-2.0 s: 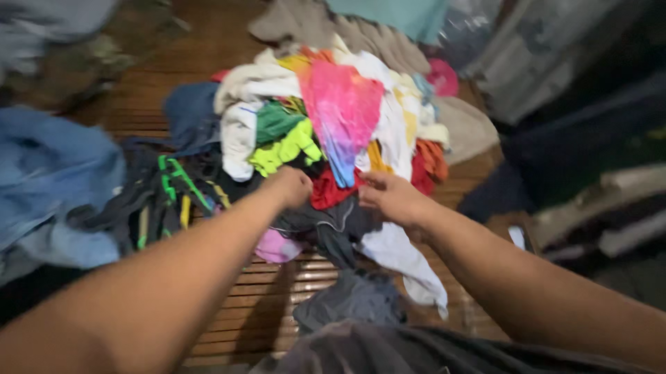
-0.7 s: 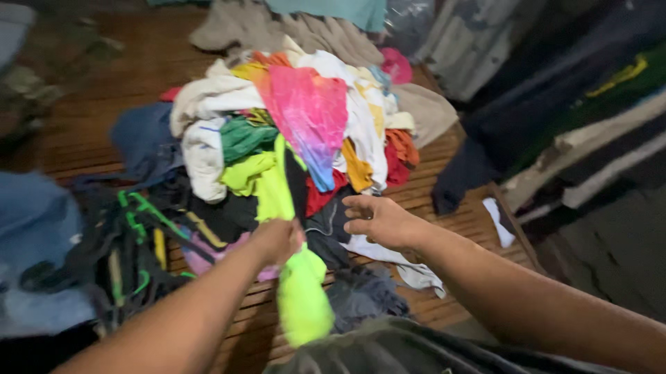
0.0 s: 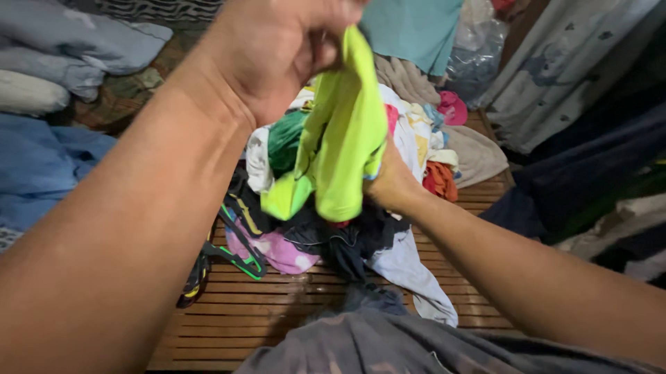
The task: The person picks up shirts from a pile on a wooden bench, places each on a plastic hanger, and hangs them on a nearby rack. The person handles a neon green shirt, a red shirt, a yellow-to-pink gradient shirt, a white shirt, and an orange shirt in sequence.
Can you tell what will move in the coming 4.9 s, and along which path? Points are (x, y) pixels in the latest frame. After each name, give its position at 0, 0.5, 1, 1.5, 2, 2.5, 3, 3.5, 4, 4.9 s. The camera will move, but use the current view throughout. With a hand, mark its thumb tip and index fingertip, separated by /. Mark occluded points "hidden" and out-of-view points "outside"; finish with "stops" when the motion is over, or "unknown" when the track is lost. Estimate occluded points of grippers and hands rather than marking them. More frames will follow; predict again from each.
neon green shirt: (338, 135) (291, 117) (300, 158) (375, 201) (414, 165) (325, 214) (320, 188) (361, 218) (359, 199) (373, 203)
dark green garment: (286, 140) (290, 164) (312, 295) stops
right hand: (348, 186)/(367, 128) (364, 151)/(376, 138) (338, 161)/(330, 157) (439, 69)/(414, 92) (484, 9)/(452, 23) (388, 196)/(383, 176) (383, 199)/(368, 207) (390, 147)/(373, 152) (427, 93)/(408, 98) (429, 132)/(405, 142)

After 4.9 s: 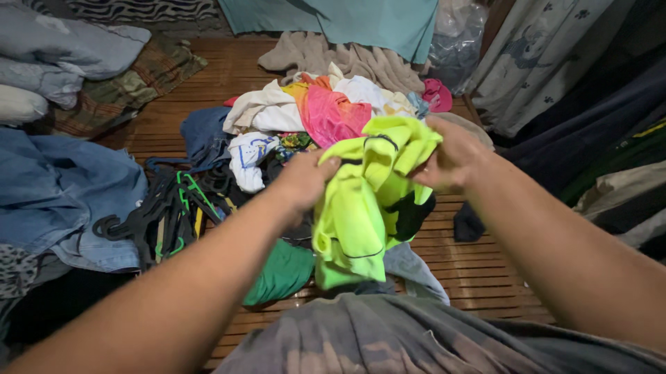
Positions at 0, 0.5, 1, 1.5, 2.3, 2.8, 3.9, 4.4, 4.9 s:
neon green shirt: (366, 197) (328, 226) (359, 233) (356, 220) (322, 222) (269, 227) (226, 200) (229, 207) (261, 210)
black plastic hanger: hidden hidden hidden hidden hidden hidden (153, 216) (150, 199) (171, 188)
left hand: (340, 163)/(349, 165) (355, 164)/(366, 177) (357, 200)/(360, 172) (328, 161)/(334, 162) (256, 152)/(268, 154) (196, 183)/(208, 187) (173, 244)/(172, 247) (151, 211)/(144, 215) (136, 156)/(137, 146)
right hand: (417, 122)/(396, 135) (366, 173)/(356, 124) (370, 156)/(366, 172) (377, 188)/(380, 185) (410, 198)/(391, 178) (351, 198)/(317, 178) (258, 153)/(231, 142) (264, 157)/(237, 145) (310, 157)/(284, 139)

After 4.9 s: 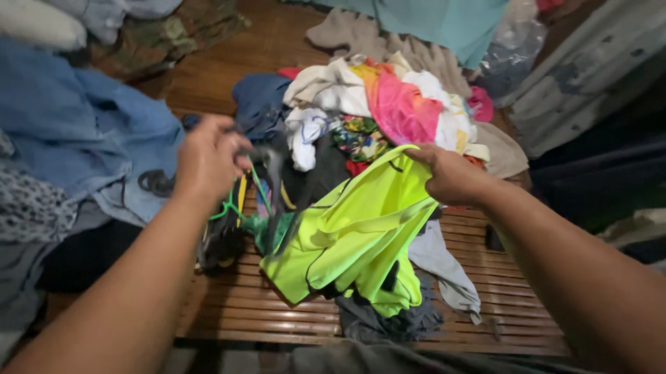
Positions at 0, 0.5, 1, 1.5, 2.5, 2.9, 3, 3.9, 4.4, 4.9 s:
neon green shirt: (359, 229) (410, 255) (498, 276) (574, 269) (551, 261) (550, 255) (545, 253) (528, 259) (538, 265) (552, 249)
black plastic hanger: (265, 187) (380, 208) (506, 185) (569, 143) (638, 178) outside (663, 173) (622, 176) (605, 170) (639, 161)
left hand: (233, 140)/(234, 127) (366, 153)/(373, 146) (484, 163)/(476, 154) (548, 257)/(544, 220) (450, 207)/(450, 189) (420, 190)/(428, 187) (421, 185)/(430, 183) (538, 170)/(528, 149) (585, 175)/(564, 161) (521, 156)/(503, 147)
right hand: (435, 184)/(403, 154) (480, 202)/(453, 163) (537, 189)/(528, 176) (601, 155)/(588, 143) outside/(657, 190) outside outside (625, 236)/(607, 229) (638, 217)/(618, 221) outside/(659, 197)

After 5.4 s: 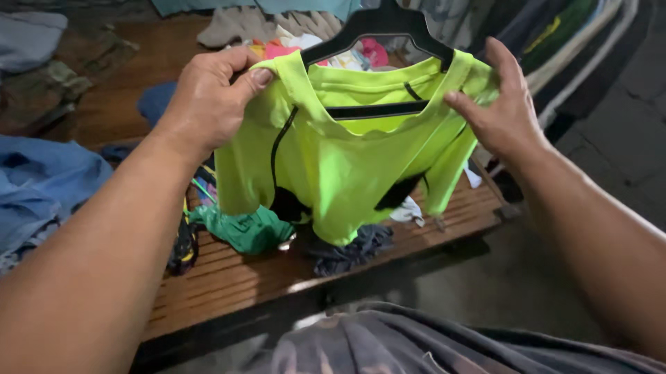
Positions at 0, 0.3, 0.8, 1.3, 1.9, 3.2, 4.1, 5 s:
neon green shirt: (349, 151) (374, 155) (491, 164) (548, 200) (567, 185) (536, 144) (510, 146) (529, 131)
black plastic hanger: (383, 29) (441, 41) outside outside outside outside outside hidden
left hand: (272, 73)/(278, 73) (330, 90)/(333, 95) (549, 79)/(546, 93) (582, 110)/(579, 121) (601, 88)/(593, 96) outside (649, 90)/(634, 81) (508, 205)/(490, 192)
right hand: (449, 97)/(495, 40) (463, 154)/(482, 124) (621, 194)/(605, 184) outside outside outside outside (562, 193)/(544, 184)

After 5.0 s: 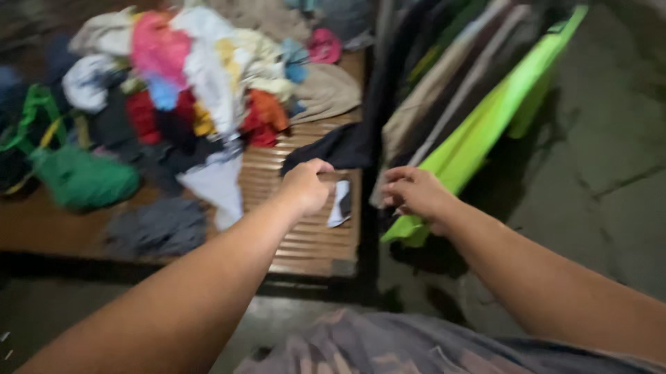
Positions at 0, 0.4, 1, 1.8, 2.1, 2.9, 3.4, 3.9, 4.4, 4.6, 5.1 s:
red shirt with black trim: (146, 116) (146, 116) (146, 116) (146, 116) (146, 116) (129, 58) outside outside outside outside outside
left hand: (333, 187)/(327, 173) (200, 206)/(197, 193) (69, 184)/(72, 179) (91, 81)/(97, 82) (128, 85)/(138, 88) (154, 72)/(158, 76) outside outside outside outside outside
right hand: (388, 187)/(385, 177) (278, 184)/(278, 176) (148, 145)/(149, 140) (99, 50)/(109, 51) (111, 43)/(123, 47) (124, 52)/(138, 60) (99, 61)/(122, 38) (64, 45)/(68, 40) outside outside outside/(1, 26)

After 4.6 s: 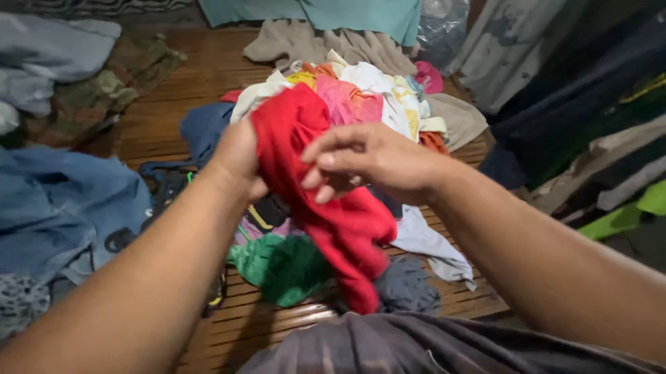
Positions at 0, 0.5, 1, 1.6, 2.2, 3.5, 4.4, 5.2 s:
red shirt with black trim: (317, 192) (294, 177) (315, 164) (353, 193) (352, 204) (317, 245) (302, 237) (319, 226)
black plastic hanger: hidden hidden hidden hidden hidden (148, 230) (145, 242) (161, 194)
left hand: (287, 102)/(316, 107) (247, 66)/(293, 73) (219, 84)/(238, 72) (353, 101)/(354, 104) (278, 158)/(285, 149) (221, 256)/(223, 255) (178, 295)/(180, 301) (164, 249)/(165, 246)
right hand: (334, 156)/(322, 154) (352, 184)/(344, 186) (388, 100)/(372, 96) (393, 129)/(389, 113) (421, 118)/(423, 101) (317, 191)/(291, 176) (291, 167)/(260, 154) (327, 154)/(296, 137)

